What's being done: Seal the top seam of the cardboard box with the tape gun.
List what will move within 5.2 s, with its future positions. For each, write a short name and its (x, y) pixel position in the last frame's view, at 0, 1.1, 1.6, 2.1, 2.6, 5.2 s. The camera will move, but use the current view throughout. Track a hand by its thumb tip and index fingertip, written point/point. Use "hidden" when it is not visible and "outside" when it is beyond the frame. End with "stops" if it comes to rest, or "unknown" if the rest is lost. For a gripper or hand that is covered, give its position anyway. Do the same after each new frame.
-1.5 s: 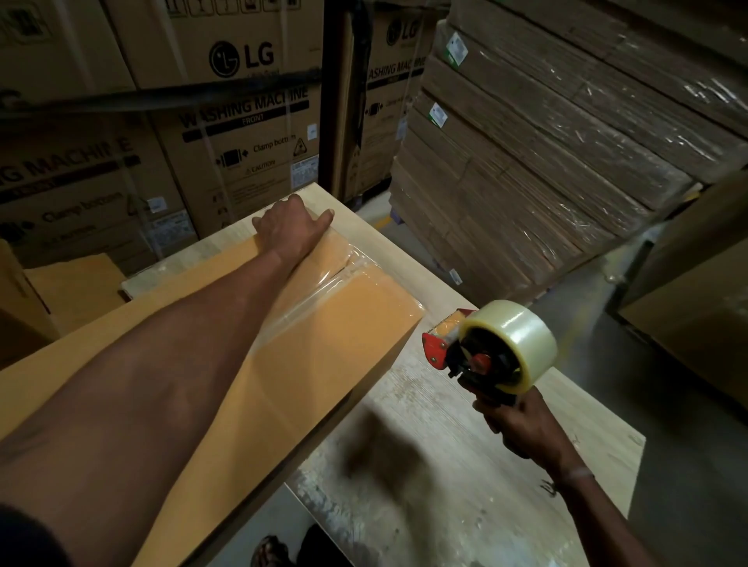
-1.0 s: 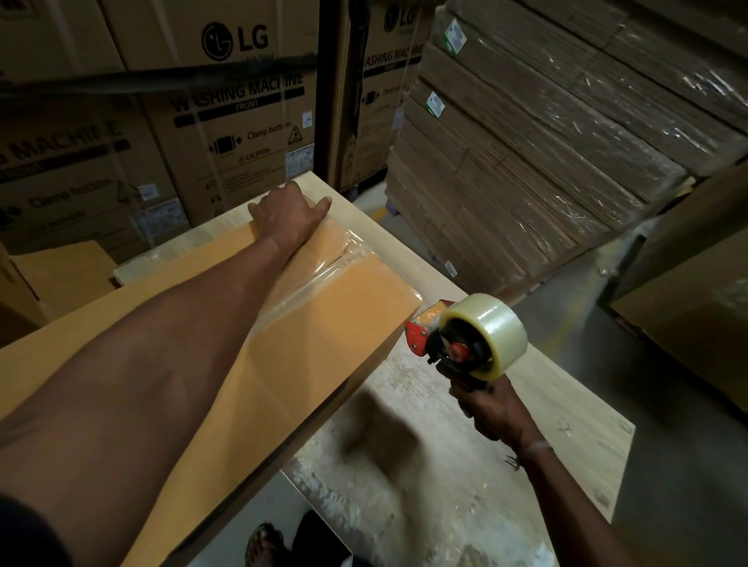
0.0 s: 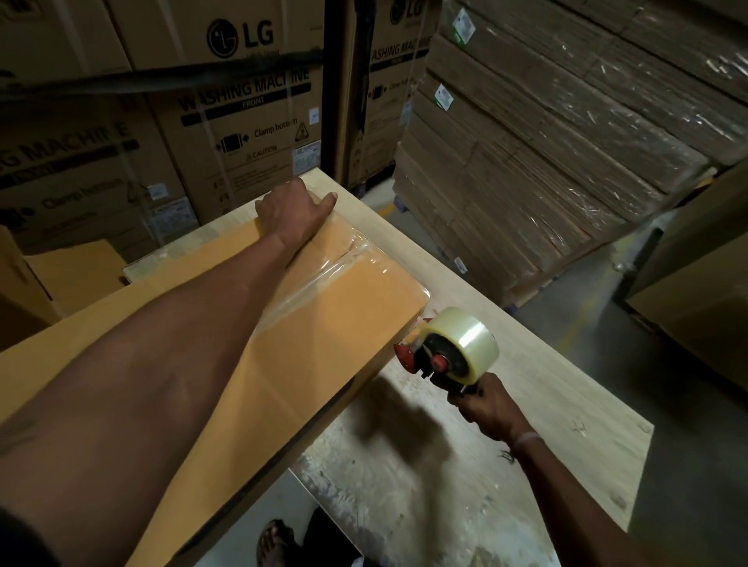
red tape gun with clear tape roll: (446, 354) (438, 351) (477, 350) (499, 234) (467, 223) (472, 383)
long brown cardboard box with taped edges: (240, 374) (246, 365) (239, 368) (246, 362) (226, 358) (205, 356)
left hand: (334, 193)/(302, 199) (329, 196)/(299, 199) (331, 192)/(299, 193) (315, 197)/(302, 198) (354, 222)/(358, 232) (436, 289)/(424, 292)
right hand: (456, 400)/(444, 391) (467, 373)/(469, 362) (490, 384)/(495, 387) (445, 272)/(447, 273) (421, 264)/(421, 265) unknown

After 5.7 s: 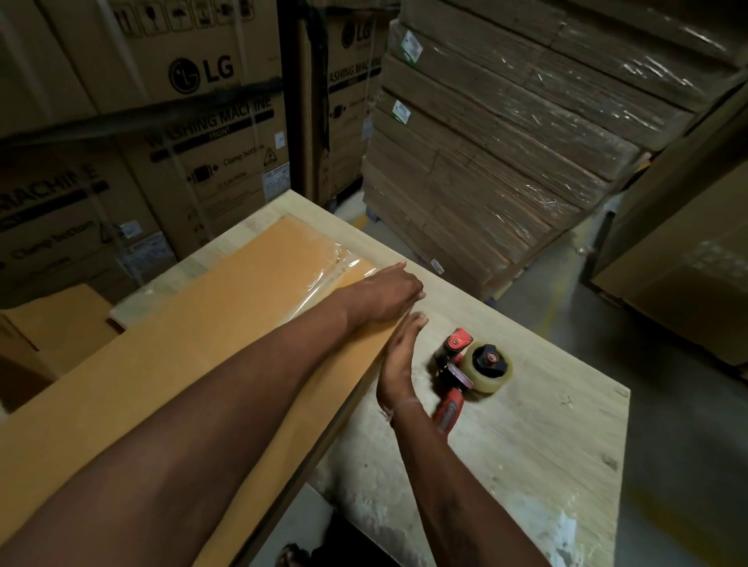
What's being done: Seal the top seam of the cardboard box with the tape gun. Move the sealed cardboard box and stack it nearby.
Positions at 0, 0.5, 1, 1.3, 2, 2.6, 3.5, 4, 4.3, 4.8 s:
long brown cardboard box with taped edges: (210, 392) (180, 405) (142, 464) (123, 480) outside hidden hidden outside outside outside
left hand: (420, 293)/(415, 294) (372, 292)/(384, 261) (230, 327)/(230, 279) (206, 351)/(179, 282) (219, 392)/(185, 308) outside outside outside outside outside

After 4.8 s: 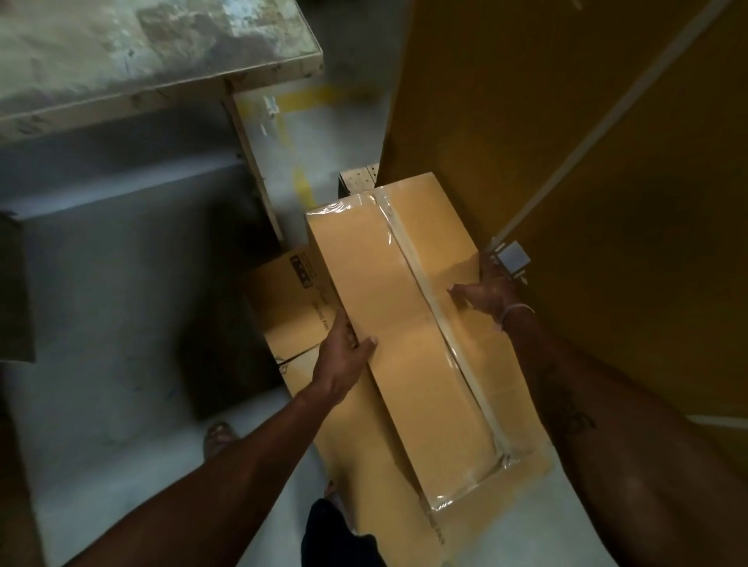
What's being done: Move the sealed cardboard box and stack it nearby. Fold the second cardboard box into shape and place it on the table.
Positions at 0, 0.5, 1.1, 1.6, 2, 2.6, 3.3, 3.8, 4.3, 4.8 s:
long brown cardboard box with taped edges: (423, 333) (422, 345) (409, 354) (404, 445) (404, 445) hidden hidden hidden hidden hidden
left hand: (374, 342)/(359, 303) (387, 372)/(357, 336) (366, 360)/(343, 311) outside unknown
right hand: (447, 287)/(484, 248) (457, 305)/(486, 259) (441, 324)/(464, 266) (111, 132)/outside unknown

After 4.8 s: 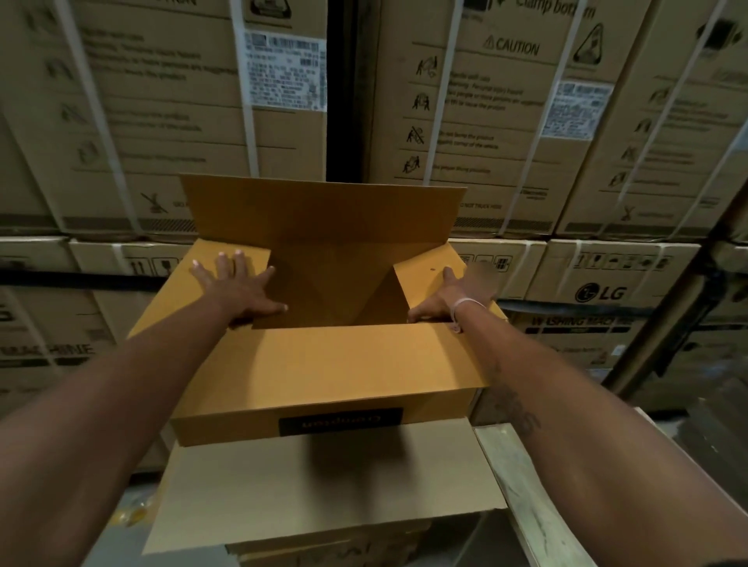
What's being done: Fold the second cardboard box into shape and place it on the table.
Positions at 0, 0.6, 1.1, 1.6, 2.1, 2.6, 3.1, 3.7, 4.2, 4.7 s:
brown Crompton cardboard box: (333, 316) (362, 303) (571, 343) outside (739, 470) (695, 504) (693, 538) (707, 536) (711, 539) (742, 564)
left hand: (285, 312)/(267, 261) (292, 259)/(288, 237) (498, 277)/(494, 252) (676, 311)/(676, 289) (661, 391)/(671, 356) (628, 445)/(635, 401) (647, 473)/(651, 435) (732, 399)/outside (705, 414)/(721, 411) (703, 478)/(702, 444)
right hand: (403, 320)/(447, 275) (441, 309)/(487, 271) (681, 365)/outside outside outside outside outside outside outside outside

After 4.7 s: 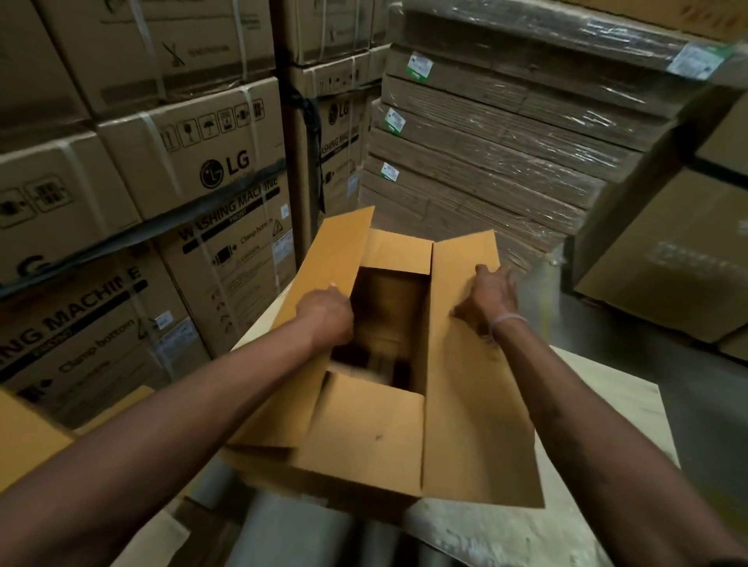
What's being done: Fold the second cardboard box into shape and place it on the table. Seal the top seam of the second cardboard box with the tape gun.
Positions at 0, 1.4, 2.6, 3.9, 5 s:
red tape gun with clear tape roll: (523, 412) (523, 412) (520, 360) (450, 255) (385, 222)
brown Crompton cardboard box: (386, 362) (401, 369) (435, 383) (403, 352) (396, 328)
left hand: (343, 318)/(334, 287) (396, 340)/(398, 306) (414, 359)/(412, 319) (378, 277)/(366, 253) (355, 230)/(358, 237)
right hand: (456, 304)/(479, 281) (446, 300)/(451, 294) (502, 380)/(499, 380) (441, 285)/(445, 293) (381, 266)/(389, 267)

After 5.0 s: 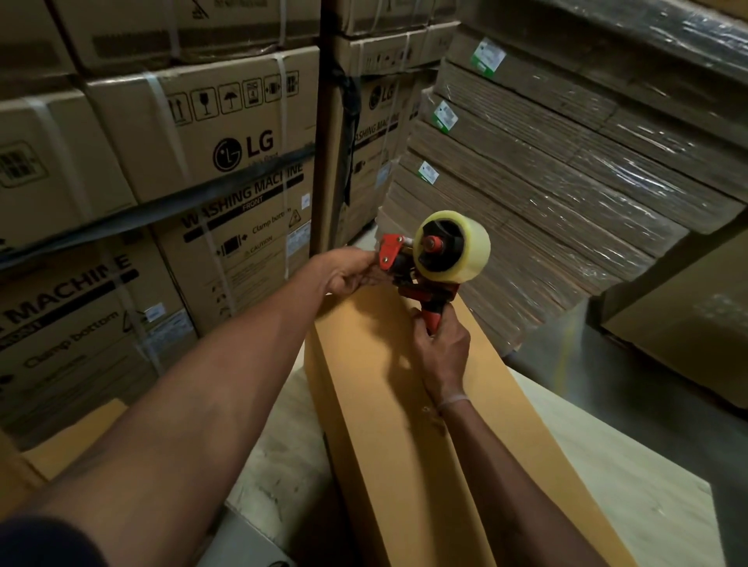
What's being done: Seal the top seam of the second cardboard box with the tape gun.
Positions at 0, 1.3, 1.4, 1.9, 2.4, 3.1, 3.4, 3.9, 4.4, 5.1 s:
red tape gun with clear tape roll: (432, 264) (414, 295) (414, 299) (413, 301) (415, 301) (412, 309) (414, 302) (436, 348) (442, 352) (464, 390)
brown Crompton cardboard box: (427, 427) (427, 427) (427, 427) (427, 427) (427, 427) (427, 427) (427, 427) (427, 427) (446, 432) (459, 460)
left hand: (390, 262)/(393, 271) (372, 285)/(366, 288) (373, 284)/(365, 284) (368, 289)/(382, 291) (386, 282)/(377, 297) (388, 280)/(373, 294) (385, 272)/(376, 279) (382, 265)/(367, 276) (398, 300)/(392, 263) (408, 334)/(418, 307)
right hand: (418, 316)/(426, 318) (421, 357)/(425, 342) (422, 362)/(426, 348) (419, 366)/(426, 348) (416, 349)/(424, 346) (415, 363)/(421, 347) (415, 355)/(422, 340) (438, 403)/(444, 379) (446, 405)/(451, 379) (461, 441)/(466, 418)

